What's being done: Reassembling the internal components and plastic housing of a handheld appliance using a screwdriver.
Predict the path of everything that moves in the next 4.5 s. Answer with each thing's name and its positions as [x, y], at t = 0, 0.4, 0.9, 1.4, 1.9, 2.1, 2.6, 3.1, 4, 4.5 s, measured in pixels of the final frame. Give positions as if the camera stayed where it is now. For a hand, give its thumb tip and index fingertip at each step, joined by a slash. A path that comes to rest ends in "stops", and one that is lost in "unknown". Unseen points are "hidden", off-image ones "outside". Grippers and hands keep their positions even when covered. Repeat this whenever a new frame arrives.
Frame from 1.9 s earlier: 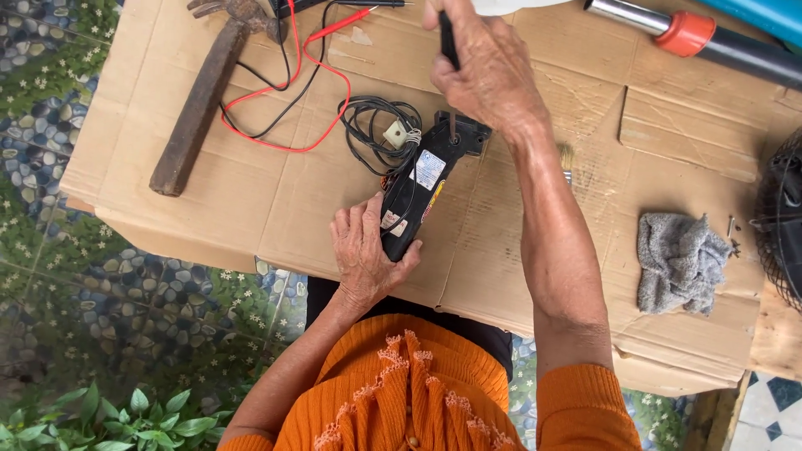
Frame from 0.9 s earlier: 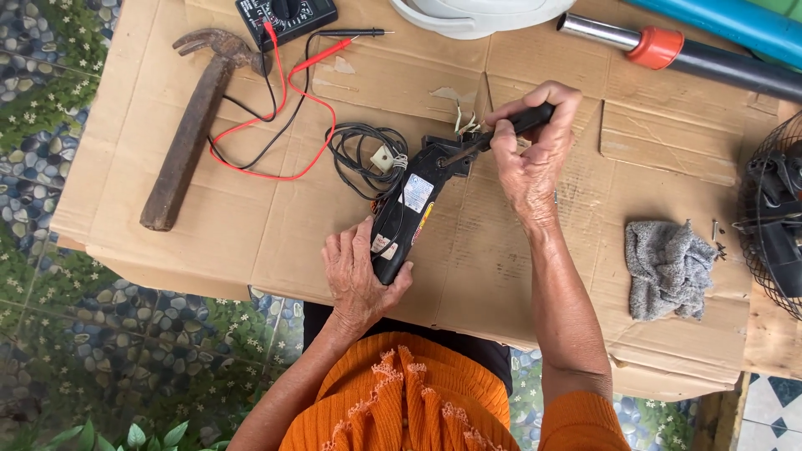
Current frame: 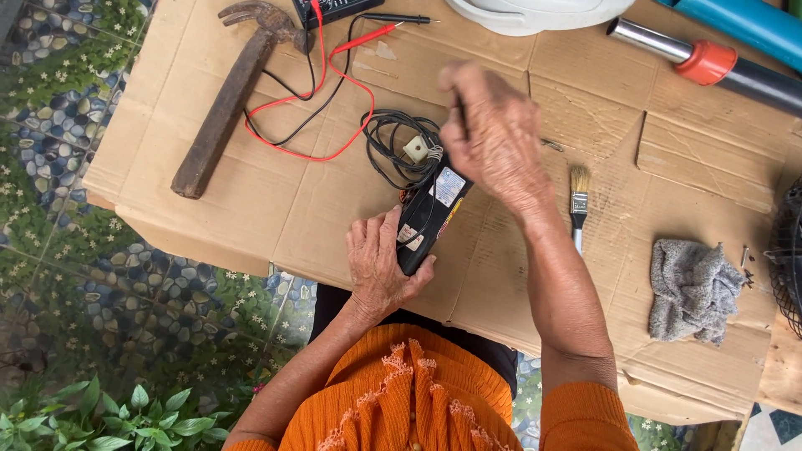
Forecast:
black-handled screwdriver: [459, 113] [502, 112] [510, 136] [494, 150] [538, 122] [528, 151] [523, 143] [519, 142] [536, 119] [532, 142]
right hand: [462, 109]/[455, 86] [497, 105]/[494, 85] [514, 124]/[524, 110] [484, 146]/[489, 131] [545, 107]/[576, 83] [533, 142]/[576, 129] [536, 120]/[564, 119] [513, 132]/[533, 121] [547, 92]/[564, 85] [526, 132]/[555, 115]

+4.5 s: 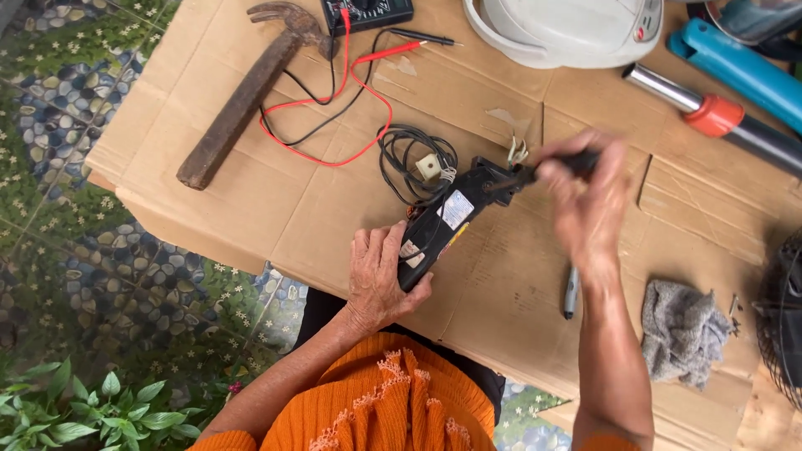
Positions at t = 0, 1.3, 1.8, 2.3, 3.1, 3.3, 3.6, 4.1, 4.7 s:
black plastic appliance housing with cord: [449, 219] [448, 216] [446, 215] [443, 215] [455, 197] [451, 189] stops
black-handled screwdriver: [543, 172] [535, 179] [530, 177] [522, 168] [567, 148] [539, 166] [533, 166] [575, 154] [561, 153]
left hand: [426, 274]/[404, 222] [426, 270]/[402, 220] [426, 271]/[402, 220] [425, 270]/[402, 221] [416, 238]/[413, 175] [427, 226]/[409, 171] stops
right hand: [538, 161]/[567, 148] [540, 163]/[573, 151] [527, 163]/[557, 148] [517, 159]/[537, 142] [581, 121]/[597, 115] [591, 148]/[556, 183] [618, 130]/[564, 185] [680, 103]/[639, 144] [654, 107]/[611, 151]

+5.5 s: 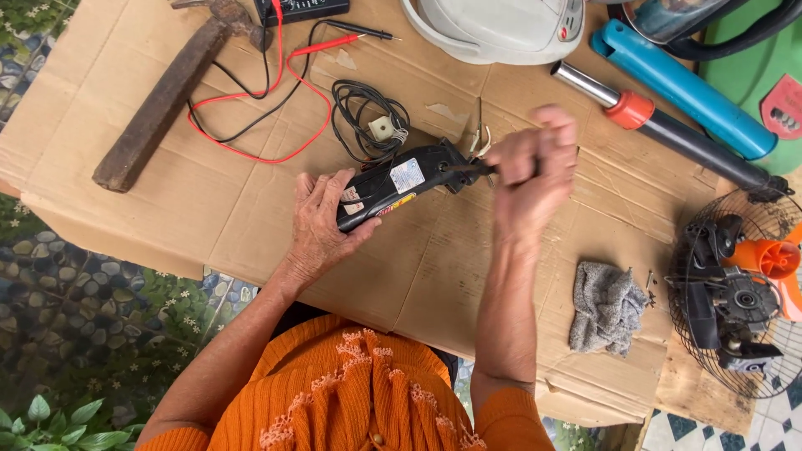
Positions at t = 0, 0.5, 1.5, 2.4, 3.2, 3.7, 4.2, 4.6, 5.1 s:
black-handled screwdriver: [494, 165] [495, 161] [494, 150] [499, 143] [484, 144] [476, 144] [469, 150] [507, 154] [508, 153]
right hand: [539, 136]/[533, 118] [539, 127]/[537, 118] [535, 109]/[527, 100] [552, 91]/[534, 85] [533, 103]/[497, 88] [518, 87]/[503, 77] [525, 96]/[494, 88] [563, 110]/[554, 103] [574, 112]/[564, 102]

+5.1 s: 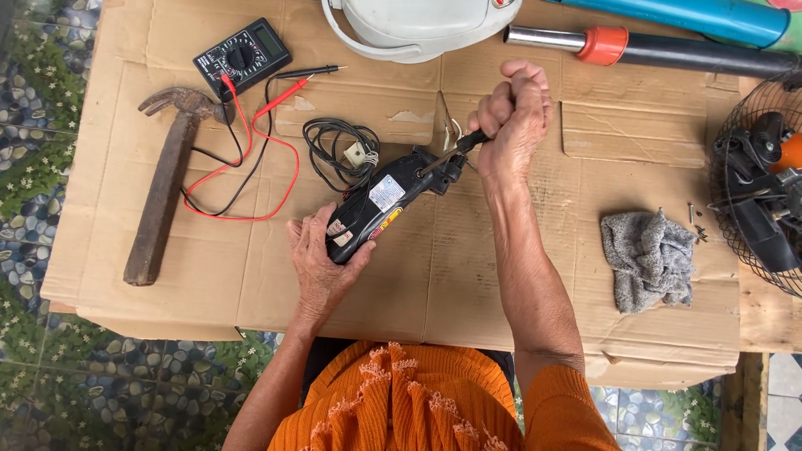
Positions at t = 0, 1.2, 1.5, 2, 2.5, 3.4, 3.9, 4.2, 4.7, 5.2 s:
black-handled screwdriver: [471, 140] [378, 179] [388, 155] [469, 166] [477, 157] [453, 154] [428, 149] [478, 146] [435, 158] [402, 160]
right hand: [521, 78]/[506, 73] [353, 165]/[338, 160] [349, 115]/[340, 116] [524, 120]/[500, 125] [526, 111]/[510, 111] [480, 81]/[453, 78] [426, 101]/[406, 96] [531, 78]/[516, 75] [441, 106]/[415, 110] [377, 132]/[359, 132]

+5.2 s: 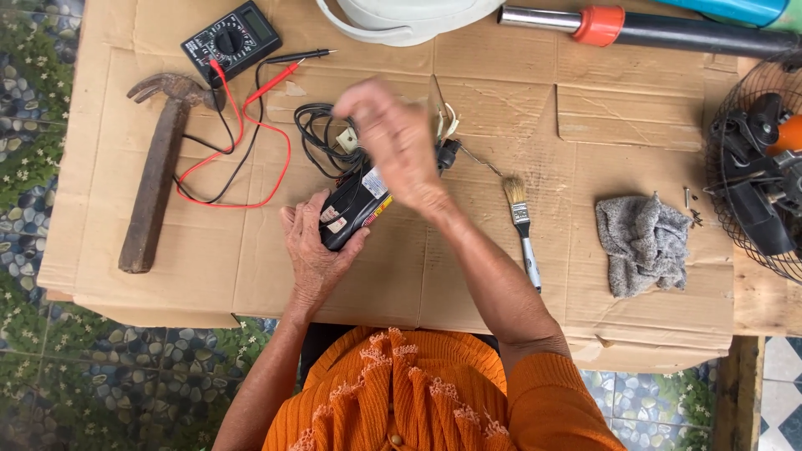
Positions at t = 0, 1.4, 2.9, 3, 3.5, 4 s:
black-handled screwdriver: [388, 142] [437, 146] [461, 124] [462, 129] [454, 119] [471, 131]
right hand: [363, 112]/[345, 113] [451, 103]/[428, 94] [514, 47]/[495, 51] [515, 57]/[497, 62] [495, 32]/[475, 40] [531, 64]/[516, 68]

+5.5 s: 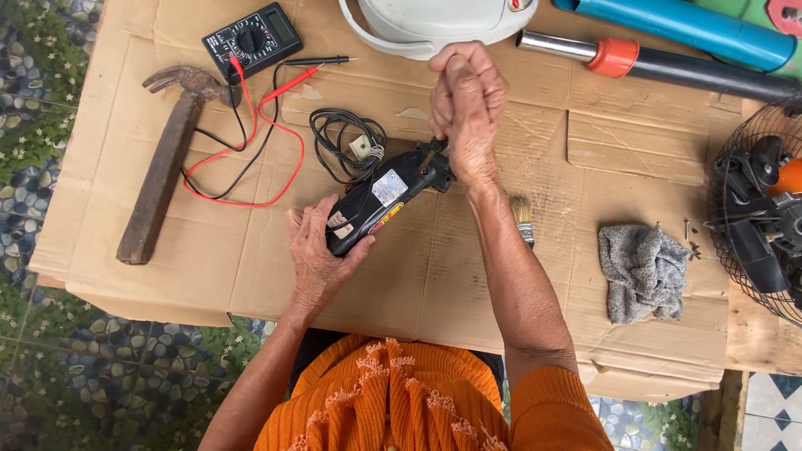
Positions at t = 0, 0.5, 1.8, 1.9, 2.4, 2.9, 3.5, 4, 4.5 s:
black-handled screwdriver: [440, 140] [436, 147] [444, 148] [453, 143] [449, 146] [441, 153] [453, 148] stops
right hand: [454, 59]/[433, 72] [448, 84]/[424, 90] [469, 86]/[444, 93] [492, 72]/[466, 80] [479, 76]/[453, 85] [463, 89]/[438, 96] [484, 78]/[460, 86] [480, 81]/[453, 88] [492, 87]/[464, 91]

